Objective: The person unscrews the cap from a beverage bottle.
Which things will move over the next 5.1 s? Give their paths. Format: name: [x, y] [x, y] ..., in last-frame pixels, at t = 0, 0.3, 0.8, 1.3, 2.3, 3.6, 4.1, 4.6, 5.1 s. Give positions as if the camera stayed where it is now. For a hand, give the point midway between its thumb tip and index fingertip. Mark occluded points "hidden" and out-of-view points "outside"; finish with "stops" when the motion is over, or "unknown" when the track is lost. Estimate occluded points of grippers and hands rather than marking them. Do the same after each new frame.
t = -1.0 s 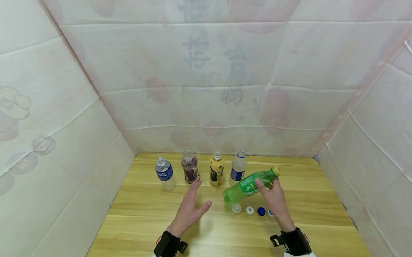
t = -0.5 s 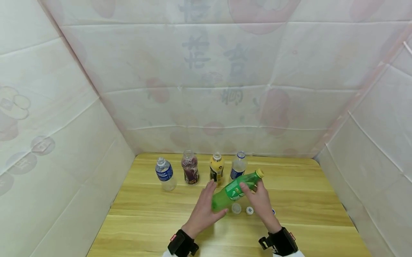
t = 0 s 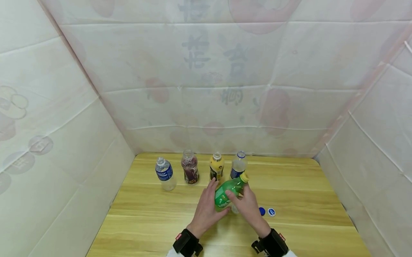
green plastic soda bottle: [227, 193] [225, 194] [223, 194] [221, 196] [221, 198] [219, 202] [219, 203] [219, 204] [220, 196]
yellow bottle cap: [245, 177] [243, 179] [240, 178] [241, 182] [240, 184] [237, 185] [236, 186] [235, 186] [239, 182]
left hand: [221, 197] [221, 198] [218, 199] [216, 201] [215, 202] [219, 209] [219, 210] [219, 210] [214, 201]
right hand: [228, 186] [226, 188] [242, 177] [240, 175] [234, 184] [231, 187] [230, 188] [229, 188] [234, 179]

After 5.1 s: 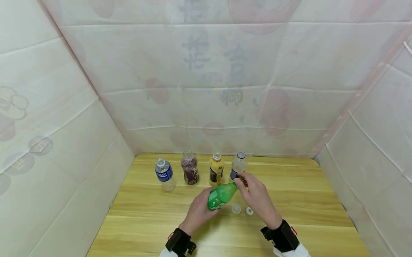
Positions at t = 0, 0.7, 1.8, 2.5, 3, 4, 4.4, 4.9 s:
left hand: [214, 202] [215, 202] [220, 206] [222, 209] [220, 205] [217, 202] stops

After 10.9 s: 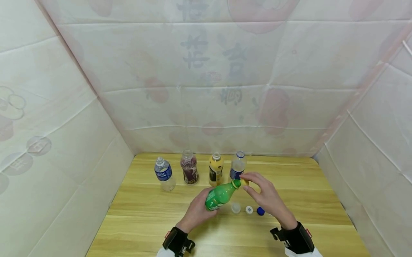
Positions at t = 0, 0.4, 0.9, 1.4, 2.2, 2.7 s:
green plastic soda bottle: [218, 197] [216, 197] [214, 196] [214, 196] [213, 195] [208, 190]
yellow bottle cap: [245, 182] [258, 187] [265, 194] [263, 195] stops
left hand: [214, 202] [213, 201] [212, 201] [211, 201] [211, 200] [209, 194]
right hand: [241, 184] [253, 190] [261, 198] [260, 199] [259, 199] [262, 187]

